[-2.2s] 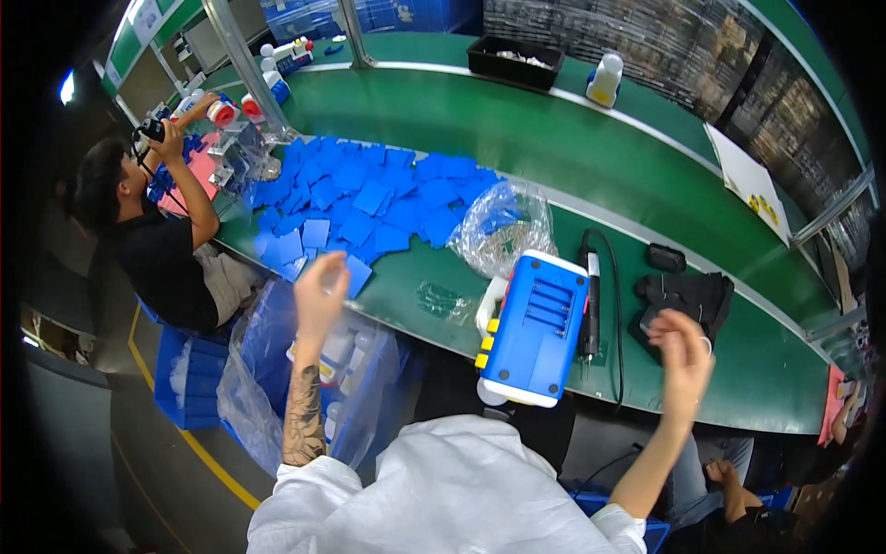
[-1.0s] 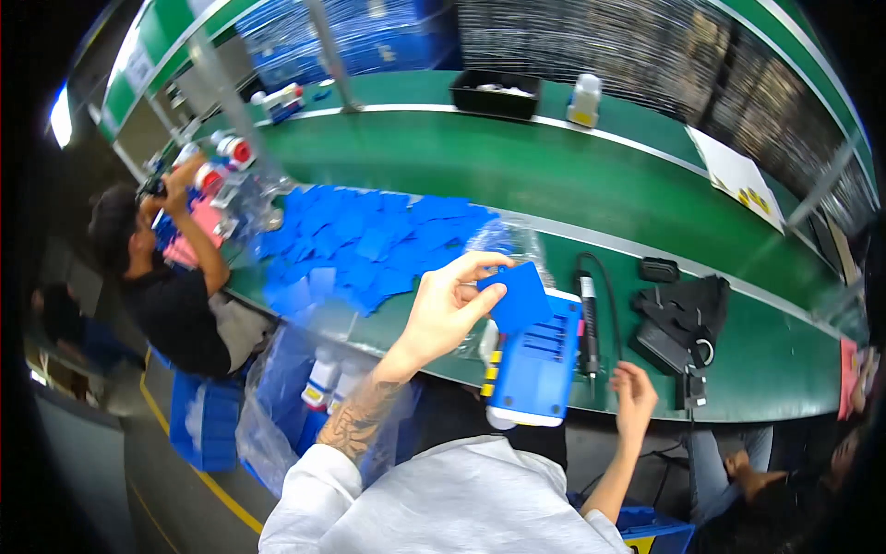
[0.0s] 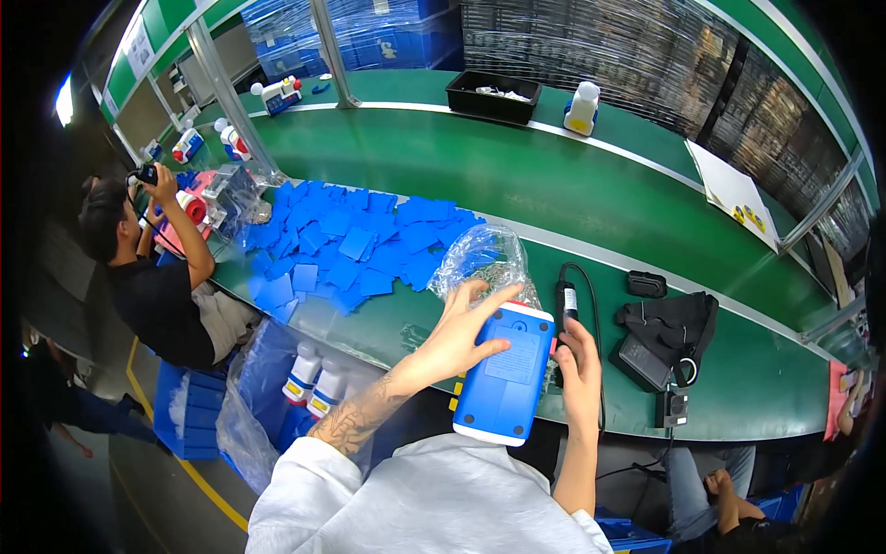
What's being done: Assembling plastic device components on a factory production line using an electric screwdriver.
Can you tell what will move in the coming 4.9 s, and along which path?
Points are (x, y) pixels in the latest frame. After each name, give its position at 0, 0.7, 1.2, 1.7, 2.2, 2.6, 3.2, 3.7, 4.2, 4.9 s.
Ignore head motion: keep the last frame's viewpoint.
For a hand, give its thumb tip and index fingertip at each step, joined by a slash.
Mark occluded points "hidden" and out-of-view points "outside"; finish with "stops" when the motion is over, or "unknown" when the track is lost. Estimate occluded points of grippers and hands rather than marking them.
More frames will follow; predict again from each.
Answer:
black electric screwdriver: (566, 307) (566, 307) (566, 324) (650, 371) (723, 402) (671, 438) (801, 238) (846, 224) (686, 427) (630, 382)
small metal screw: hidden hidden hidden hidden (476, 255) (499, 337) (508, 339) (498, 339) (511, 356) (514, 353)
left hand: (502, 344)/(517, 300) (507, 321)/(503, 290) (480, 300)/(483, 280) (497, 294)/(493, 287) (481, 259)/(477, 268) (497, 339)/(497, 331) (504, 343)/(505, 333) (495, 342)/(493, 333) (508, 360)/(507, 351) (504, 356)/(507, 347)
right hand: (558, 349)/(569, 321) (541, 327)/(547, 301) (561, 331)/(587, 317) (671, 350)/(660, 337) (765, 412)/(763, 361) (724, 488)/(746, 385) (856, 202)/(824, 166) unknown

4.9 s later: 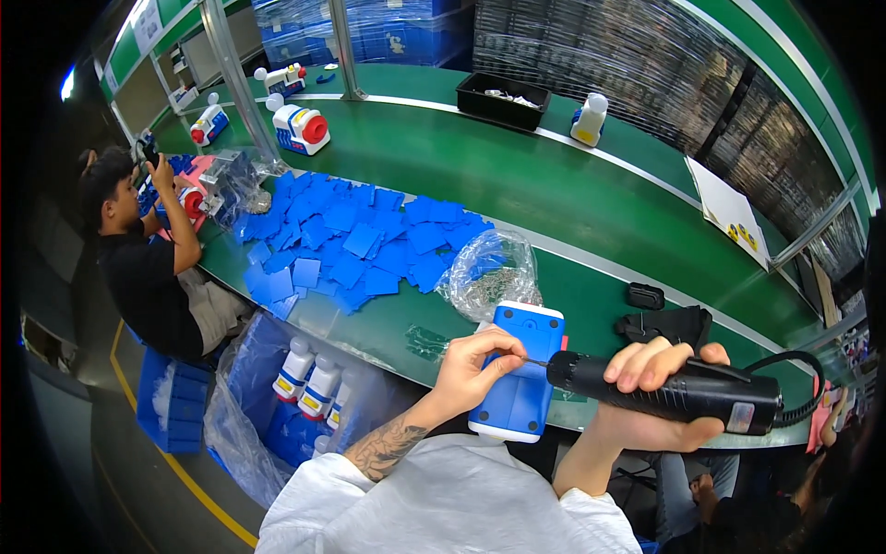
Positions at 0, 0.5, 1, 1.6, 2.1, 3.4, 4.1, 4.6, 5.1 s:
white and blue toy train: (518, 371) (516, 374) (522, 379) (525, 381) (516, 377) (584, 303) (614, 216) (645, 225) (645, 225)
white and blue toy train: (300, 129) (300, 129) (300, 129) (300, 129) (300, 129) (300, 129) (300, 129) (352, 110) (377, 113)
black electric screwdriver: (664, 389) (614, 271) (601, 271) (610, 269) (701, 316) hidden (582, 348) stops
left hand: (516, 361)/(519, 353) (526, 355)/(527, 324) (537, 360)/(531, 308) (537, 362)/(532, 311) (528, 356)/(522, 307) (560, 342)/(601, 350) (394, 350)/(385, 333) (402, 340)/(386, 329) (403, 338)/(385, 328)
right hand: (721, 433)/(712, 333) (605, 265)/(602, 231) (565, 276)/(584, 250) (586, 278)/(588, 254) (716, 319)/(698, 264) (658, 323)/(630, 298) (604, 224)/(625, 209) (418, 149)/(430, 119) (436, 164)/(465, 140)

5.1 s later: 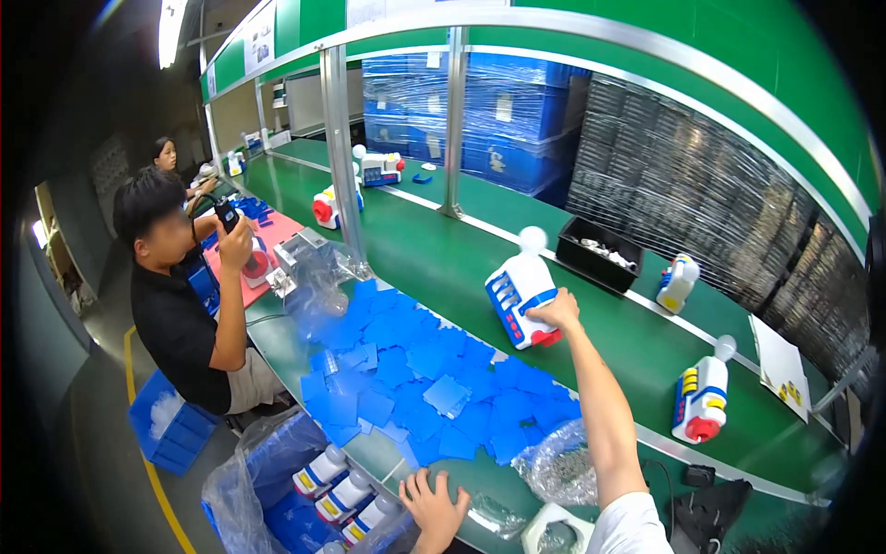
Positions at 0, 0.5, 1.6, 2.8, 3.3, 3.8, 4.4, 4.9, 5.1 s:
white and blue toy train: (525, 299) (728, 552) outside outside outside outside outside stops
blue plastic battery cover: hidden hidden hidden hidden (477, 502) (475, 509) (611, 528) (604, 538) (604, 538)
left hand: (459, 491)/(444, 479) (502, 482)/(506, 470) (573, 536)/(574, 487) (548, 451)/(550, 445) (483, 518)/(485, 491) (467, 518)/(474, 496) (594, 516)/(612, 485) (602, 527)/(620, 513) (604, 523)/(621, 509)
right hand: (527, 317)/(558, 295) (656, 473)/(686, 441) (626, 523)/(630, 497) (613, 531)/(627, 503) (617, 531)/(628, 504) unknown

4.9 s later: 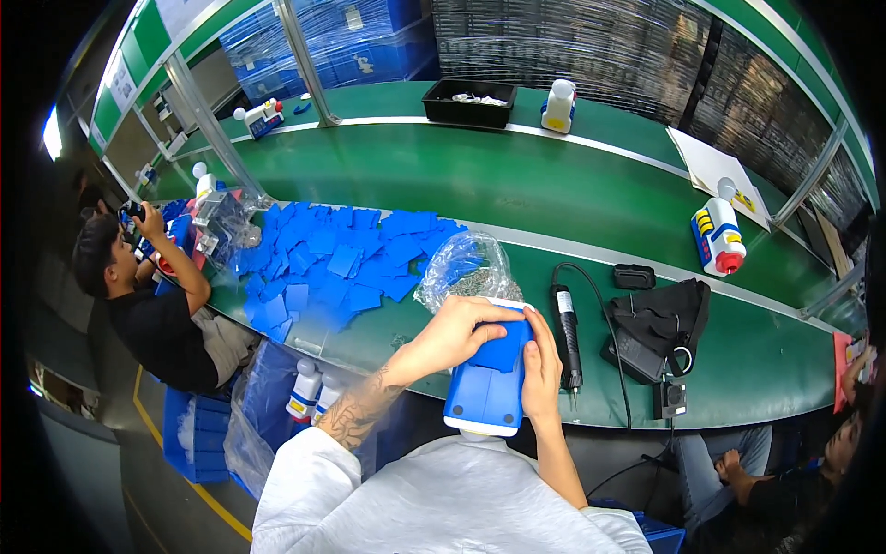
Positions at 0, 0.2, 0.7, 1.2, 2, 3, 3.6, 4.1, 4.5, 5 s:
black electric screwdriver: (566, 338) (566, 338) (566, 338) (566, 338) (566, 338) (566, 338) (569, 329) (674, 351) (685, 355) (698, 380)
left hand: (504, 336)/(518, 318) (504, 332)/(518, 313) (499, 336)/(513, 310) (493, 326)/(482, 289) (464, 327)/(467, 298) (471, 317)/(467, 289) (475, 296)/(476, 293) (471, 299)/(470, 292) (472, 297)/(472, 289) (471, 285)/(464, 281)

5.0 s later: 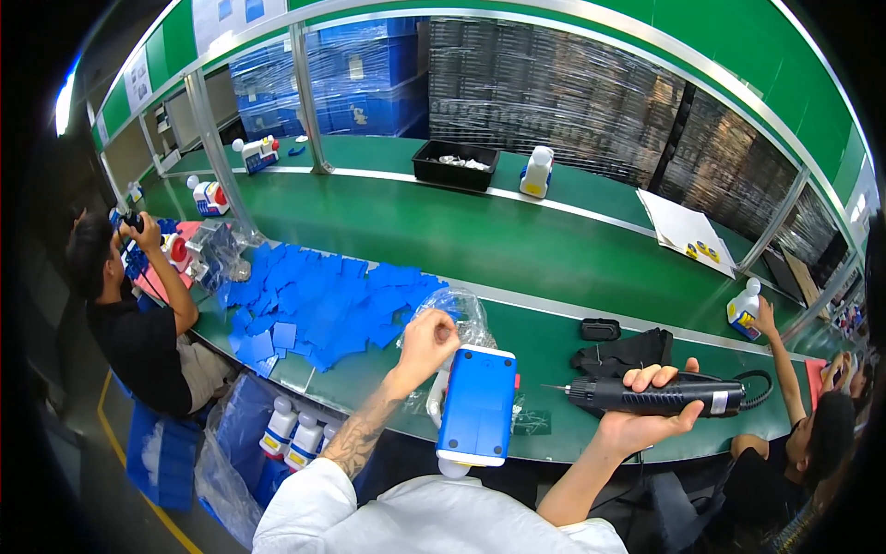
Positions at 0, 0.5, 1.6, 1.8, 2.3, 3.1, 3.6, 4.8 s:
white and blue toy train: (478, 404) (478, 404) (484, 412) (484, 413) (485, 414) (485, 419) (484, 416) (460, 411)
black electric screwdriver: (656, 396) (592, 410) (534, 315) (526, 307) (529, 303) (528, 302) (527, 306) (532, 379)
small metal screw: (455, 330) (481, 384) hidden hidden hidden hidden hidden hidden
left hand: (453, 335)/(447, 330) (472, 386)/(475, 378) (491, 393)/(489, 363) (490, 393)/(488, 362) (488, 395)/(488, 362) (490, 398)/(485, 353) (490, 397)/(486, 352) (485, 368)/(462, 346)
right hand: (702, 402)/(689, 358) (645, 443)/(633, 362) (534, 310)/(540, 288) (525, 304)/(534, 284) (530, 302)/(536, 283) (517, 306)/(525, 292) (510, 307)/(517, 295) (519, 372)/(543, 368)

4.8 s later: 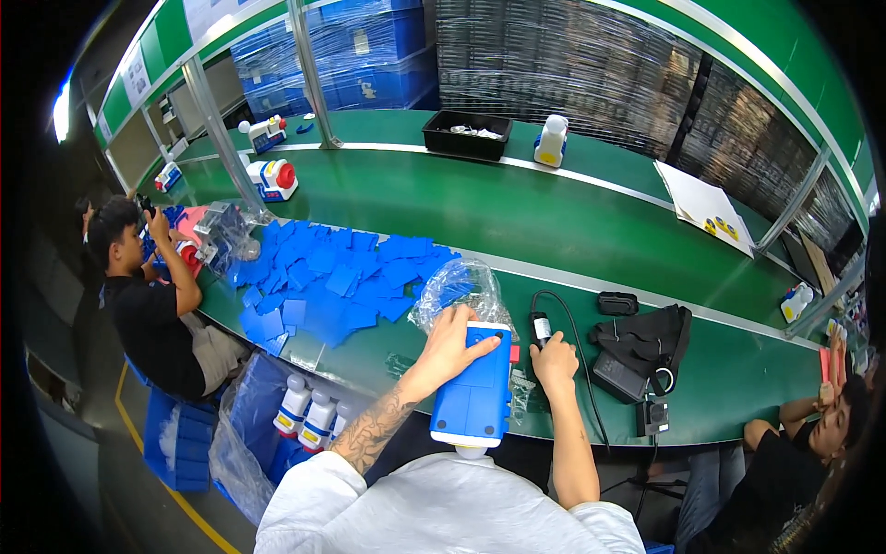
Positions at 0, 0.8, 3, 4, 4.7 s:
white and blue toy train: (472, 385) (466, 375) (642, 230) stops
white and blue toy train: hidden hidden (332, 508) (353, 393) (478, 393)
blue plastic battery cover: (480, 366) (423, 364) hidden hidden hidden
left hand: (495, 342)/(472, 319) (451, 399)/(434, 310) (350, 509)/(332, 485) (321, 410)/(296, 386) (460, 409)/(441, 362)
right hand: (532, 346)/(556, 343) (536, 380)/(518, 377) (689, 362)/(697, 334) (439, 395)/(380, 398) (512, 401)/(506, 375)

